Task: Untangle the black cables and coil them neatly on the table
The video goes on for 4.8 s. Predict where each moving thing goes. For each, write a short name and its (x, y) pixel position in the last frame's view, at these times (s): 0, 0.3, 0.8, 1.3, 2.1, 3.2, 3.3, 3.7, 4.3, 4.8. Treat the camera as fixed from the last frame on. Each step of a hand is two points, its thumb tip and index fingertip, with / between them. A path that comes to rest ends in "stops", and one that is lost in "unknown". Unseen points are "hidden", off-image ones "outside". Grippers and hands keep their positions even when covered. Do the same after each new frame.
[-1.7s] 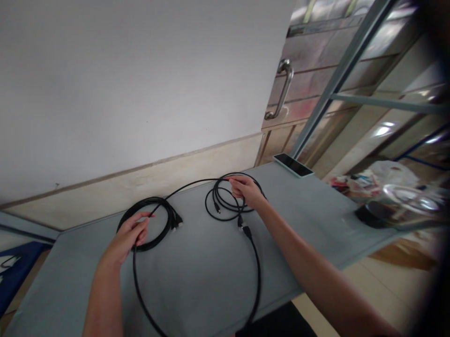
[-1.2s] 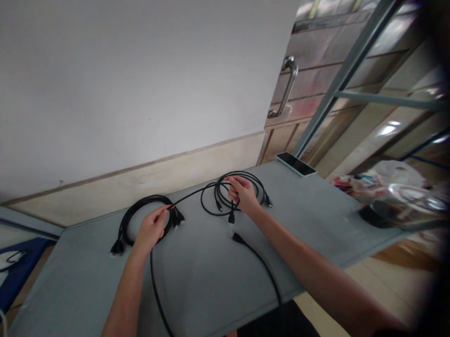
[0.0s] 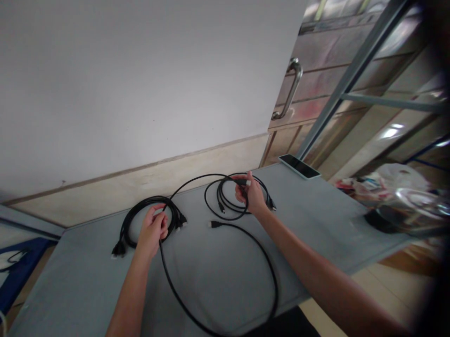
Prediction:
black HDMI cable: (214, 248) (215, 248) (224, 251) (211, 249) (210, 247) (200, 233) (205, 237) (211, 253) (221, 251) (215, 249)
left hand: (168, 211)/(166, 206) (168, 213)/(169, 205) (179, 211)/(181, 211) (151, 206)/(152, 212) (172, 212)/(171, 206) (118, 213)/(117, 224) (129, 215)/(127, 225) (141, 213)/(149, 199) (197, 232)/(198, 217) (177, 217)/(178, 218)
right hand: (249, 171)/(234, 178) (238, 178)/(231, 180) (224, 190)/(222, 185) (238, 186)/(239, 185) (245, 178)/(242, 184) (253, 180)/(248, 176) (252, 179)/(245, 174) (240, 198)/(230, 196) (232, 220)/(222, 222) (236, 209)/(229, 209)

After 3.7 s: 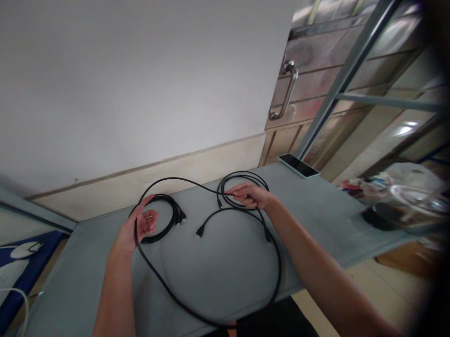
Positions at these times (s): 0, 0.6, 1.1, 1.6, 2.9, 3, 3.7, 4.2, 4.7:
black HDMI cable: (207, 245) (217, 244) (212, 242) (212, 242) (216, 230) (218, 229) (229, 227) (230, 231) (234, 238)
left hand: (144, 208)/(151, 196) (195, 226)/(197, 213) (177, 213)/(178, 213) (189, 219)/(188, 220) (164, 177)/(167, 173) (154, 167)/(156, 165) (189, 205)/(192, 204) (196, 217)/(200, 219) (187, 209)/(188, 212)
right hand: (236, 194)/(227, 193) (228, 215)/(219, 217) (232, 205)/(226, 205) (229, 209)/(236, 210) (228, 172)/(227, 172) (227, 172)/(224, 173) (215, 202)/(208, 203) (223, 203)/(223, 207) (247, 169)/(244, 168)

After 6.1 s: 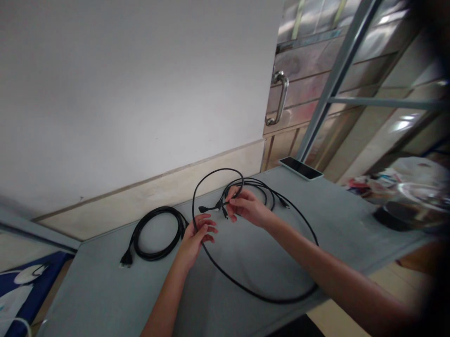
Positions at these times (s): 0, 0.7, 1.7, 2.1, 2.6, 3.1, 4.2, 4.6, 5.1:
black HDMI cable: (246, 236) (235, 235) (237, 250) (231, 236) (228, 233) (232, 252) (224, 247) (227, 235) (229, 229)
left hand: (208, 225)/(210, 217) (194, 219)/(194, 220) (212, 232)/(215, 230) (196, 220)/(201, 222) (191, 217)/(195, 217) (209, 226)/(211, 223) unknown
right hand: (230, 199)/(231, 199) (224, 208)/(220, 212) (215, 234)/(207, 229) (225, 206)/(225, 208) (228, 206)/(225, 205) (219, 219)/(221, 228) (223, 211)/(222, 215) (236, 193)/(238, 202) (238, 191)/(238, 200)

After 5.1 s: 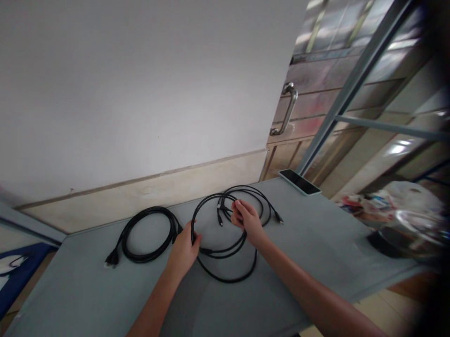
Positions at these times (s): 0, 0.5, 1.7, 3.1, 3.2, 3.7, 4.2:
black HDMI cable: (222, 238) (221, 252) (222, 240) (158, 223) (151, 225) (148, 232) hidden
left hand: (199, 233)/(197, 221) (195, 235)/(199, 221) (196, 241)/(192, 227) (134, 219)/(137, 215) (128, 223)/(130, 220) (124, 231)/(126, 226) unknown
right hand: (236, 200)/(235, 209) (220, 220)/(222, 226) (235, 216)/(241, 221) (180, 210)/(179, 211) (173, 210)/(173, 210) (165, 214)/(170, 213) (199, 200)/(194, 198)

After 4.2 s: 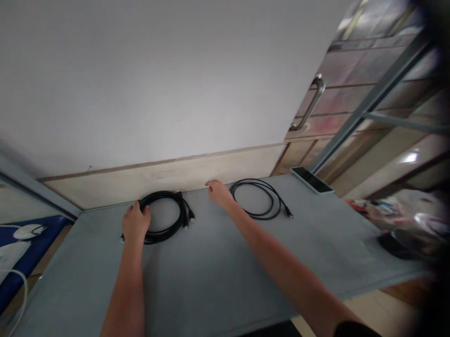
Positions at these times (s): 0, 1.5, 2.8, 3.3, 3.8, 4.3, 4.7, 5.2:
black HDMI cable: (256, 198) (252, 210) (236, 202) (226, 218) (216, 224) (212, 215) (217, 231) (213, 243)
right hand: (211, 189)/(205, 187) (224, 204)/(223, 205) (251, 181)/(254, 191) (233, 198)/(236, 205) (237, 200)/(243, 204) (249, 188)/(252, 192) (240, 190)/(236, 194) (232, 209)/(220, 202)

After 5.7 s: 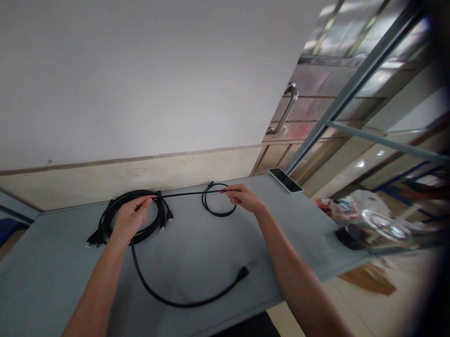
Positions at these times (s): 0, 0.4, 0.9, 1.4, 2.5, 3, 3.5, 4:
black HDMI cable: (190, 234) (184, 229) (197, 230) (198, 252) (198, 251) (211, 250) (209, 249) (199, 236)
left hand: (153, 200)/(155, 196) (147, 199)/(148, 197) (164, 202)/(165, 196) (173, 206)/(176, 210) (175, 210)/(175, 208) (181, 216)/(178, 223) (182, 214)/(177, 223) (141, 196)/(143, 203)
right hand: (225, 193)/(220, 193) (233, 187)/(234, 190) (219, 187)/(216, 190) (214, 198)/(213, 198) (211, 195)/(215, 201) (215, 191)/(216, 196) (222, 188)/(221, 193) (242, 180)/(245, 183)

